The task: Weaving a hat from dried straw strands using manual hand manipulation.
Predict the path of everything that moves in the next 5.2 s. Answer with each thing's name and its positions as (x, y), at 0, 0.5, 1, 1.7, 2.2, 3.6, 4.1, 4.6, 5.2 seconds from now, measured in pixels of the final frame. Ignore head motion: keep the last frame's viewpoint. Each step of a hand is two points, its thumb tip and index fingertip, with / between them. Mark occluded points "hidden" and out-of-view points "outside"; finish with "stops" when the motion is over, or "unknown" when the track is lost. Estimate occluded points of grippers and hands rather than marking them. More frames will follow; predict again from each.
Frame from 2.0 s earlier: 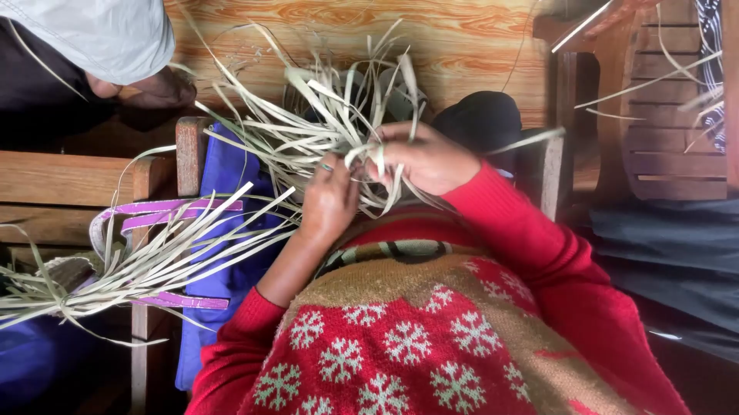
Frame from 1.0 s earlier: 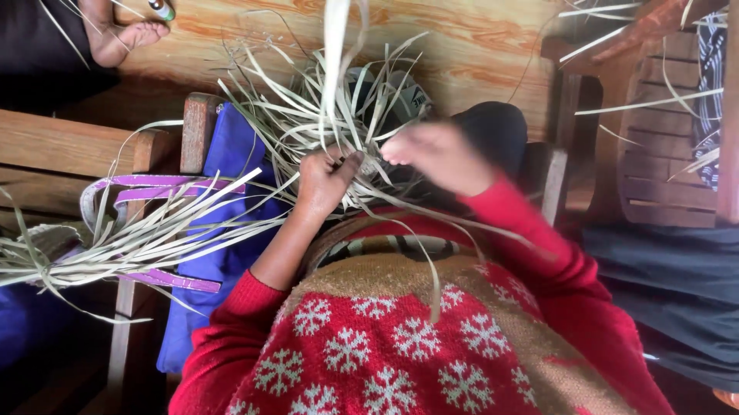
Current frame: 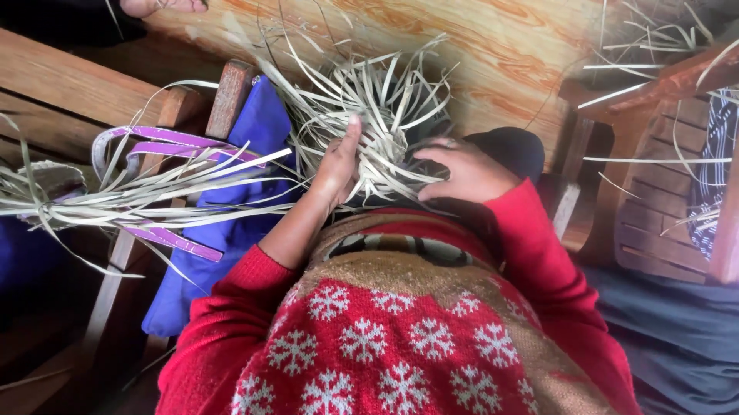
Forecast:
partly woven straw hat: (375, 148) (374, 131) stops
tied bundle of straw strands: (110, 205) (110, 205) (116, 199) (91, 204) (110, 219) (102, 223) (111, 218) stops
single straw strand: hidden hidden hidden hidden hidden (426, 169) (485, 180) (459, 169) (413, 171)
left hand: (354, 118)/(370, 152) (364, 208)/(376, 173) (152, 239)/(102, 148) (61, 232)/(63, 222) (92, 246)/(100, 223) (107, 257)/(60, 189) (419, 215)/(427, 216) (450, 182)/(445, 176) (385, 70)/(409, 78)
right hand: (413, 199)/(414, 156) (427, 175)/(428, 166) (459, 175)/(459, 173) (451, 184)/(448, 185) (460, 171)/(458, 171) (517, 160)/(508, 143) (551, 165)/(546, 153) (454, 182)/(448, 175) (447, 241)/(434, 242)

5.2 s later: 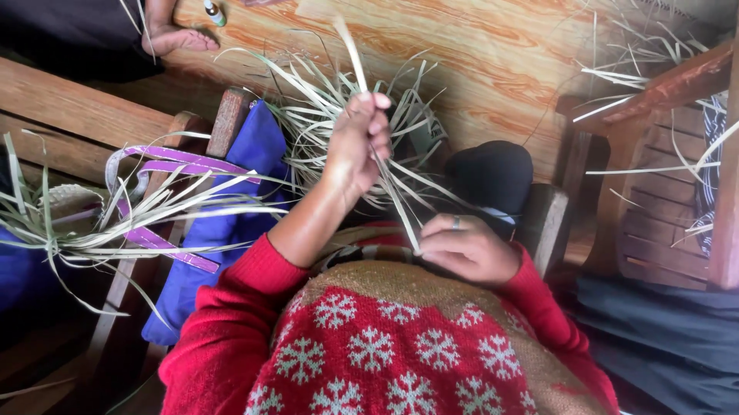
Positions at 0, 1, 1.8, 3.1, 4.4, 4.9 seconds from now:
partly woven straw hat: (335, 136) (335, 136) (335, 136) (367, 159) (365, 149) (378, 146)
single straw strand: (390, 187) (381, 179) (313, 152) (362, 131) (360, 122) hidden
left hand: (363, 96)/(385, 102) (268, 54)/(287, 58) (58, 82)/(95, 80) (363, 154)/(369, 148) (371, 164)/(375, 156) (368, 142)/(361, 138)
right hand: (423, 252)/(411, 254) (454, 246)/(445, 241) (440, 173)/(427, 173) (383, 149)/(385, 152) (374, 163)/(371, 156) (413, 84)/(408, 77)

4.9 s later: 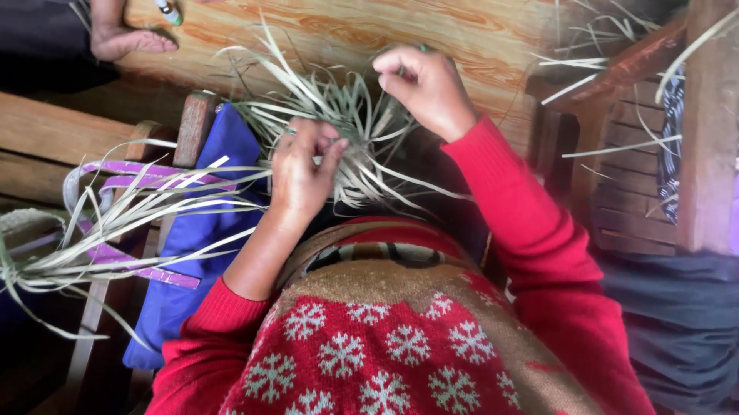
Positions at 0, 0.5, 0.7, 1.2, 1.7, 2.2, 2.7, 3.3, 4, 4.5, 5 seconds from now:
partly woven straw hat: (352, 144) (339, 142) stops
left hand: (341, 141)/(333, 138) (500, 179)/(486, 113) (510, 177)/(498, 170) (527, 171)/(512, 170) (514, 182)/(499, 171) (542, 207)/(521, 163) (552, 192)/(523, 185) (324, 132)/(322, 127) (329, 149)/(332, 141) (351, 157)/(351, 151) (339, 150)/(346, 144)
right hand: (382, 78)/(376, 71) outside outside (462, 37)/(452, 29) outside outside/(500, 10) (427, 48)/(413, 45) (365, 129)/(359, 121) (356, 139)/(357, 136) (350, 139)/(351, 137) (352, 171)/(348, 167)

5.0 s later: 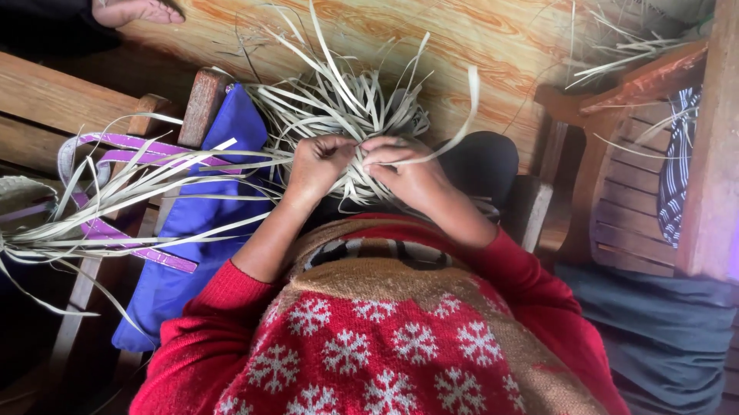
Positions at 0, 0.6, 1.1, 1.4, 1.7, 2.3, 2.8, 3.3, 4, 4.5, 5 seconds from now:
partly woven straw hat: (358, 141) (363, 145) (369, 147) (370, 147) (367, 149) (368, 151) (366, 148) (367, 147) (359, 152) (366, 149) (364, 155)
left hand: (355, 145)/(362, 139) (354, 149)/(358, 147) (368, 155)/(363, 156) (374, 160)/(367, 161) (362, 157)/(362, 155) (364, 152)/(356, 161) (364, 154)/(353, 164) (365, 164)/(357, 163) (358, 155)/(344, 154) (357, 145)/(351, 154) (357, 140)/(355, 142)
right hand: (367, 168)/(363, 164) (366, 173)/(362, 166) (376, 151)/(377, 142) (371, 147)/(374, 146) (378, 178)/(376, 174) (373, 177)/(384, 183) (357, 175)/(376, 177) (383, 155)/(380, 142) (365, 187)/(366, 174) (380, 181)/(388, 146) (360, 197)/(369, 206)

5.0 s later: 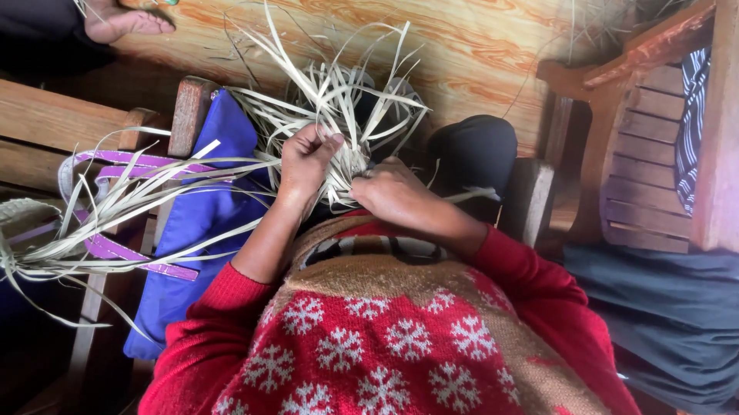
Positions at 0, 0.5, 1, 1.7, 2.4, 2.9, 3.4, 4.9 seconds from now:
partly woven straw hat: (349, 152) (352, 142) (341, 150) (324, 142) (314, 149) (315, 151) (314, 146) (306, 148)
tied bundle of straw strands: (72, 242) (72, 242) (72, 242) (72, 242) (72, 242) (63, 229) outside (70, 153)
left hand: (343, 137)/(341, 139) (366, 162)/(356, 158) (360, 153)/(354, 150) (137, 94)/(126, 87) outside (26, 232)/outside outside (53, 133)/outside
right hand: (350, 194)/(361, 202) (354, 137)/(359, 142) (341, 106)/(339, 100) (341, 195)/(361, 194) (342, 173)/(368, 181) (344, 178)/(358, 185) (345, 171)/(365, 180) (352, 136)/(348, 127)

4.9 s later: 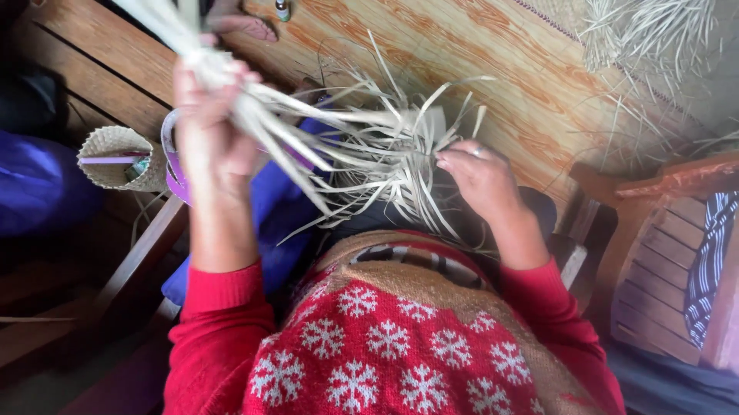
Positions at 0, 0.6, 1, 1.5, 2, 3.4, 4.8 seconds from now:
tied bundle of straw strands: (248, 101) (157, 200) stops
single straw strand: hidden hidden (456, 191) (502, 184) (471, 156) (458, 175) (403, 190)
left hand: (240, 83)/(207, 43) (118, 132)/(86, 96) (430, 190)/(437, 192) (428, 195)/(431, 200) (384, 188)/(394, 190) (387, 183)/(395, 183) (408, 133)/(428, 137)
right hand: (439, 165)/(439, 157) (455, 197)/(452, 184) (487, 195)/(484, 189) (448, 192)/(440, 183) (548, 173)/(540, 160) (542, 174)/(535, 175) (425, 225)/(422, 231)

